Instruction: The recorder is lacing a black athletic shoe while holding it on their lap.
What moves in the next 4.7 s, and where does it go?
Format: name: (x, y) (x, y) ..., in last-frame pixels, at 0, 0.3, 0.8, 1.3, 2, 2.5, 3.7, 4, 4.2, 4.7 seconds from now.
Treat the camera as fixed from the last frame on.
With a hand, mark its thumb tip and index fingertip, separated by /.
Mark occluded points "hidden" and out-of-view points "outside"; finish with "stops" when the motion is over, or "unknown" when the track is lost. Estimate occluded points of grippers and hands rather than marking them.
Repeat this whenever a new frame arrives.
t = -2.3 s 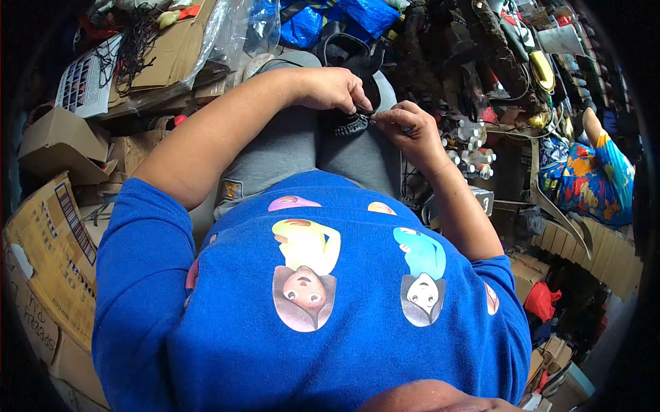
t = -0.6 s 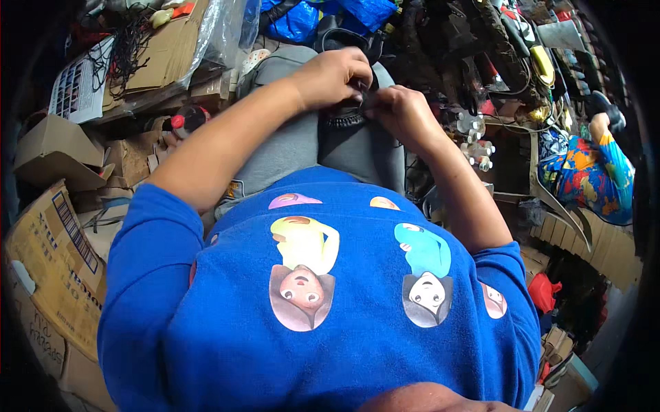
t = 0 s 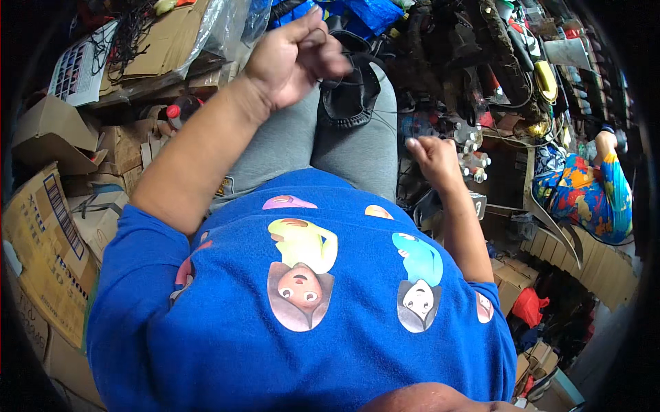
black shoe: (349, 82) (349, 82) (343, 78) (325, 70) (338, 62) (344, 72) (334, 72) stops
thin black lace: (377, 115) (376, 112) (365, 112) (337, 117) (339, 77) (367, 114) (359, 108) (356, 105) stops
left hand: (302, 10)/(293, 33) (268, 4)/(265, 28) (341, 136)/(336, 119) (322, 136)/(316, 120) (315, 80)/(314, 76) (364, 102)/(359, 89) (356, 92)/(361, 86) (350, 96)/(362, 95) stops
right hand: (414, 145)/(421, 153) (434, 154)/(424, 157) (367, 93)/(373, 72) (341, 108)/(355, 108) (352, 95)/(363, 96) (373, 127)/(383, 127) (387, 118)/(376, 106) (384, 121)/(373, 105) (385, 116)/(373, 102) (386, 115)/(372, 103)

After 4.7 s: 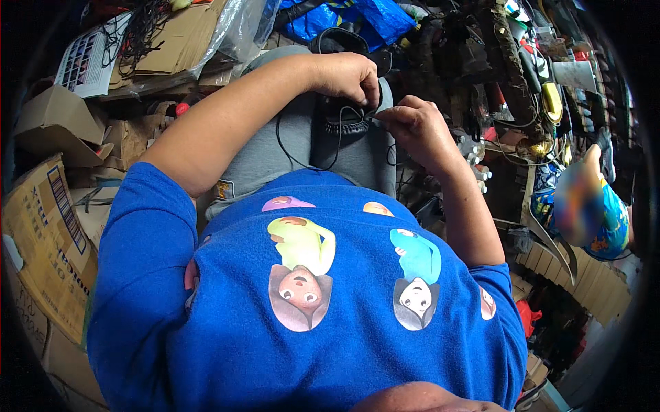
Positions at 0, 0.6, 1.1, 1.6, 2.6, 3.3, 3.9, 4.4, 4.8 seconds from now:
thin black lace: (362, 115) (359, 115) (348, 109) (355, 114) (355, 113) (357, 115) (356, 117) (368, 119) (377, 117)
left hand: (359, 107)/(371, 109) (354, 114)/(369, 109) (252, 41)/(254, 33) unknown
right hand: (394, 127)/(381, 115) (377, 127)/(372, 117) (382, 132)/(371, 120) (384, 136)/(368, 123) (390, 132)/(370, 118) (381, 131)/(364, 117) (367, 121)/(366, 116) (381, 128)/(385, 121) (417, 110)/(419, 109)

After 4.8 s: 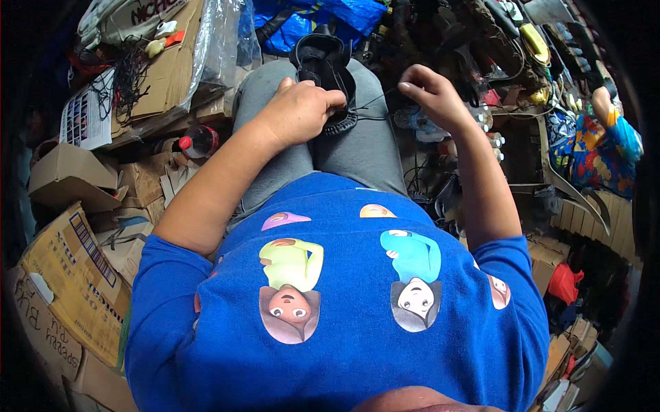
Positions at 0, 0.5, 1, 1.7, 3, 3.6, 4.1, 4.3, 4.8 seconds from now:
thin black lace: (363, 107) (348, 109) (363, 95) (360, 99) (347, 103) (359, 105) (359, 106) (360, 106) (315, 102)
left hand: (330, 112)/(336, 109) (313, 115)/(321, 111) (334, 111)/(336, 114) (304, 110)/(315, 89) (332, 109)/(348, 102) (316, 115)/(315, 101) (244, 45)/(242, 74) (217, 55)/(228, 78) (306, 59)/(281, 55)
right hand: (400, 90)/(404, 89) (374, 110)/(366, 107) (411, 45)/(393, 47) (407, 109)/(401, 101) (367, 110)/(358, 111) (395, 104)/(390, 100) (406, 125)/(415, 127) (421, 118)/(419, 120) (343, 87)/(344, 60)

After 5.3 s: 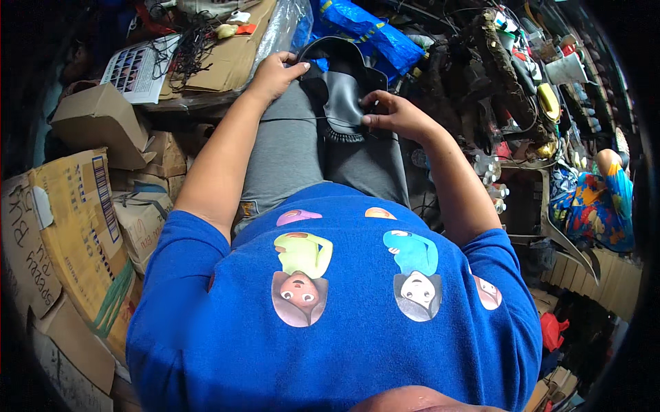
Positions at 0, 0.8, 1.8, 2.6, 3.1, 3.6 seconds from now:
black shoe: (343, 91) (372, 103) stops
thin black lace: (315, 118) (315, 118) (384, 135) stops
left hand: (307, 66)/(300, 63) (344, 105)/(361, 97) (388, 122)/(389, 106) (384, 121)/(384, 115) (383, 123)/(391, 122) (378, 125)/(388, 121)
right hand: (363, 116)/(364, 106) (382, 134)/(393, 128) (390, 142)/(399, 144) (413, 144)/(402, 132) (412, 144)/(402, 132) (406, 141)/(396, 131)

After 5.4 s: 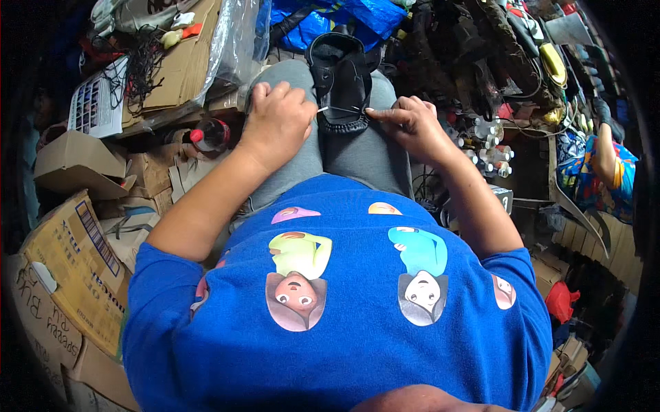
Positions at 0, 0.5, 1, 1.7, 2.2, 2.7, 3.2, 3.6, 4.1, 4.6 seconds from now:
thin black lace: (346, 109) (356, 110) (356, 111) (355, 108) (358, 114) (378, 109) (380, 112) (380, 112) (362, 107) (336, 97)
left hand: (306, 123)/(313, 115) (325, 111)/(339, 108) (326, 112)/(339, 110) (333, 115)/(341, 107) (349, 113)/(345, 108) (343, 109)/(345, 106) (344, 111)/(348, 108) (344, 113)/(349, 108) (336, 112)/(343, 108) (264, 99)/(267, 91)
right hand: (391, 129)/(372, 114) (385, 113)/(371, 109) (384, 115)/(369, 109) (382, 119)/(369, 105) (367, 116)/(369, 113) (396, 129)/(400, 124) (410, 134)/(412, 133) (407, 135)/(409, 131) (384, 108)/(385, 106) (400, 109)/(400, 108)

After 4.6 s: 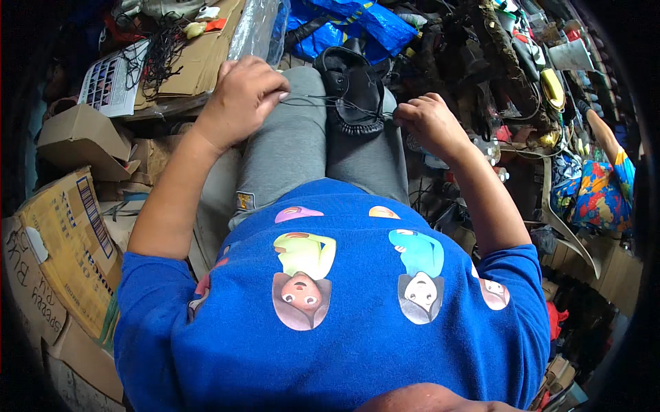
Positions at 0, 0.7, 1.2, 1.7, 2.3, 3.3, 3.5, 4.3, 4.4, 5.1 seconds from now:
thin black lace: (345, 104) (375, 107) (368, 118) (364, 113) (384, 111) (374, 122) (371, 122) (367, 118) (381, 122) (375, 117)
left hand: (278, 98)/(282, 91) (380, 99)/(374, 88) (350, 51)/(364, 64) (86, 95)/(98, 74) (367, 114)/(367, 100) (355, 118)/(372, 115) (355, 117)/(372, 116) (351, 112)/(355, 86) (327, 133)/(330, 112) (260, 44)/(264, 71)
right hand: (403, 122)/(404, 121) (393, 126)/(388, 125) (448, 104)/(441, 104) (465, 152)/(469, 145) (394, 114)/(389, 106) (388, 132)/(380, 122) (393, 130)/(379, 124) (382, 124)/(382, 121) (411, 122)/(408, 126) (421, 145)/(422, 146)

